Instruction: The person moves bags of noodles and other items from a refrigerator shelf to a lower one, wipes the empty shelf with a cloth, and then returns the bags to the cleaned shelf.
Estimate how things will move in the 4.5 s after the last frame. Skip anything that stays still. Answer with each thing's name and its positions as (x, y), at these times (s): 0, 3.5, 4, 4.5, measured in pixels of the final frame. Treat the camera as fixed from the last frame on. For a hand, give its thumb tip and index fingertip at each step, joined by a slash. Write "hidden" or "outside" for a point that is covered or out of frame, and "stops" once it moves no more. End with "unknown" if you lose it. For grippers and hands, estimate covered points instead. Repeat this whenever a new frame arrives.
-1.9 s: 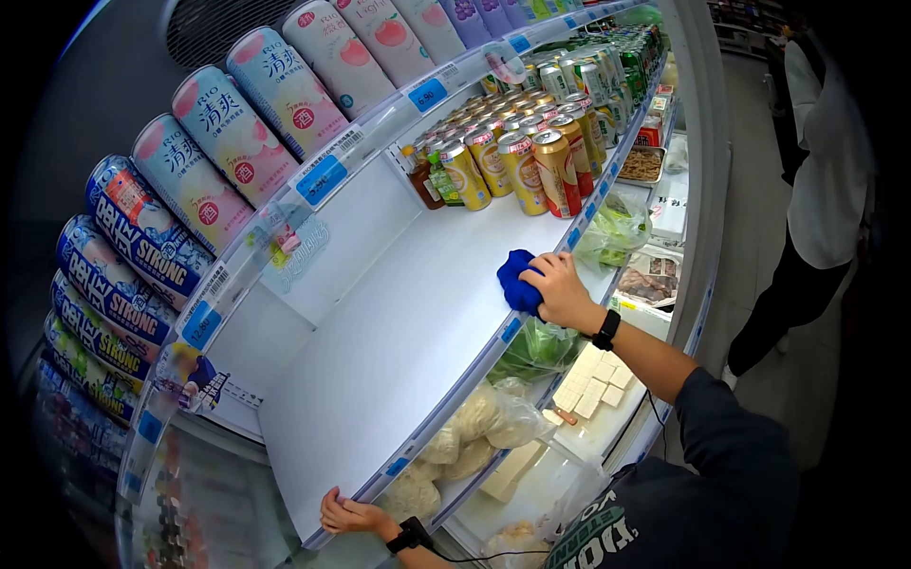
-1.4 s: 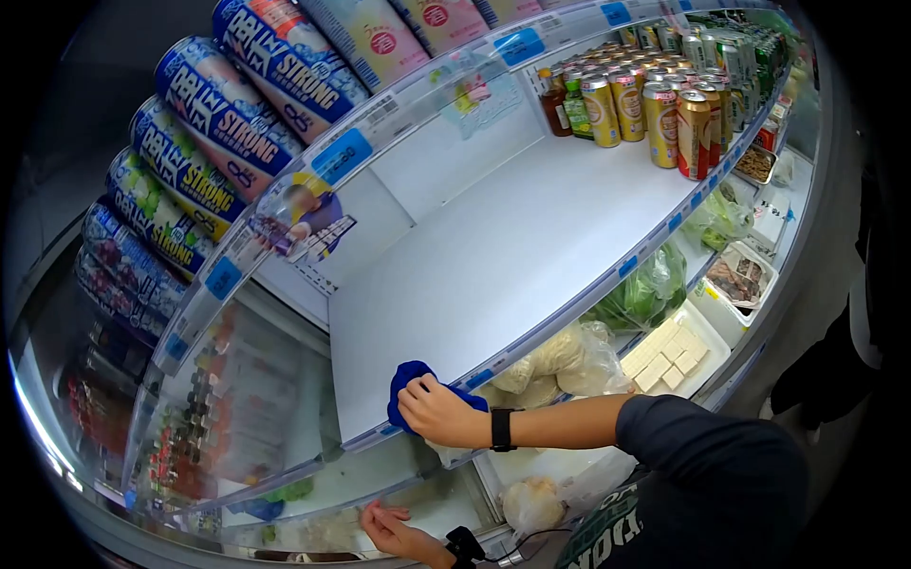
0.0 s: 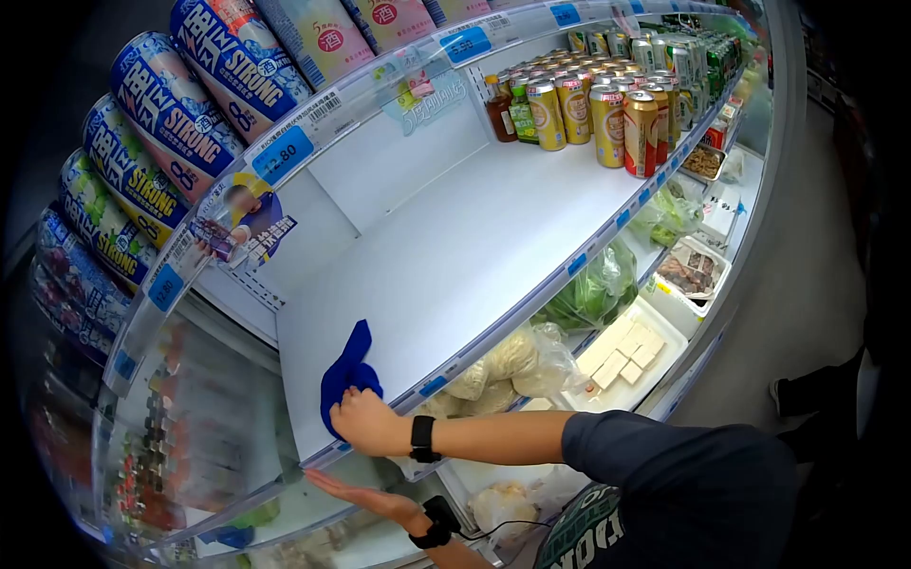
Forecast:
blue cloth: (349, 381) hidden hidden (522, 171)

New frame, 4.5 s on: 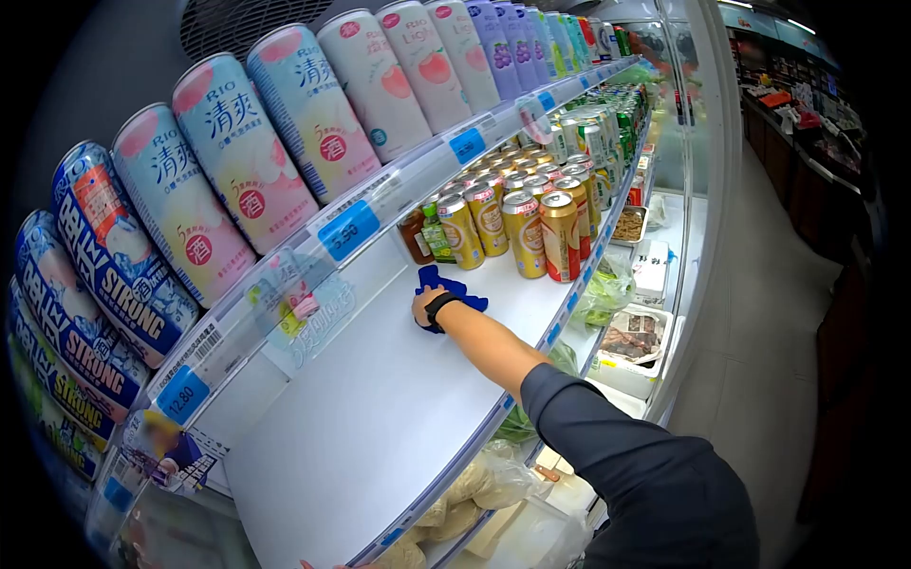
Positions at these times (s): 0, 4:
blue cloth: (443, 297) (392, 421)
left hand: outside/(303, 563) outside/(321, 559)
right hand: (424, 316)/(420, 305) (402, 400)/(370, 395)

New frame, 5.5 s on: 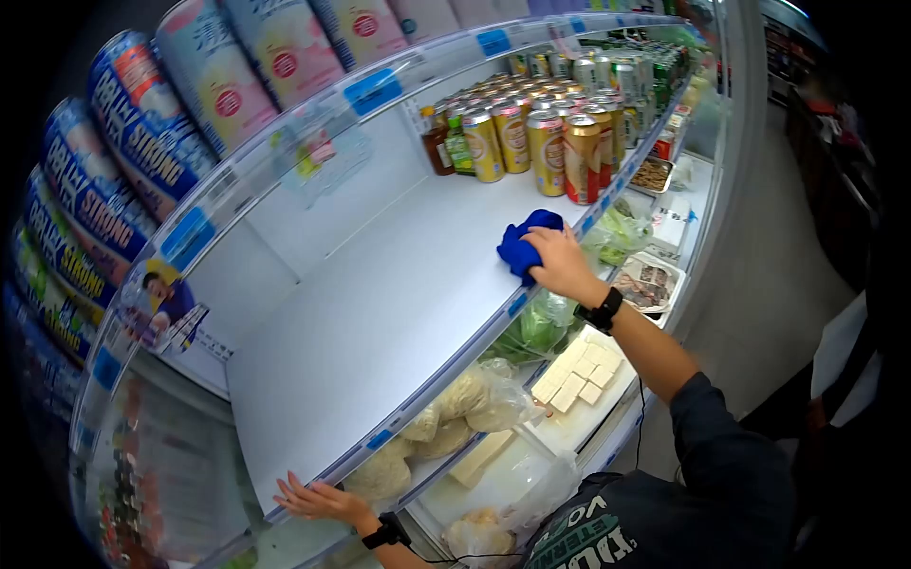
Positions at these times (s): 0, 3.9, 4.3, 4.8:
blue cloth: (527, 245) hidden (493, 248) (349, 429)

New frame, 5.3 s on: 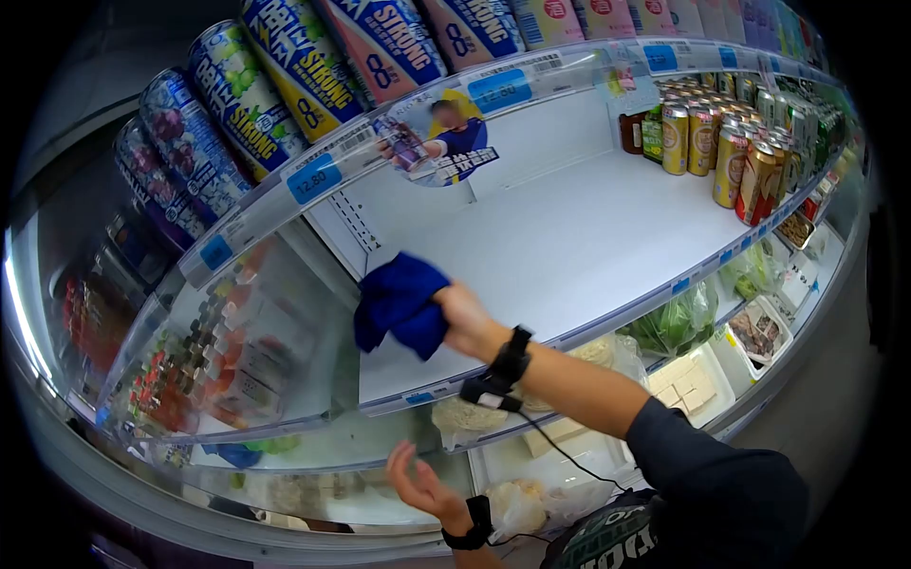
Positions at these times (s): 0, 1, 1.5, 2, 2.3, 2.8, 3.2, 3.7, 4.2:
blue cloth: (401, 304) (538, 244) (378, 336) (634, 251) (562, 298) (367, 340) (561, 186) (642, 202) (393, 311)
left hand: (422, 440)/(404, 424) (441, 380)/(414, 371) stops
right hand: (448, 263)/(433, 250) (519, 261)/(506, 247) (382, 314)/(355, 309) (639, 262)/(618, 243) (535, 323)/(523, 313) (376, 326)/(350, 326) (576, 172)/(551, 163) (628, 197)/(627, 189) (379, 322)/(365, 320)

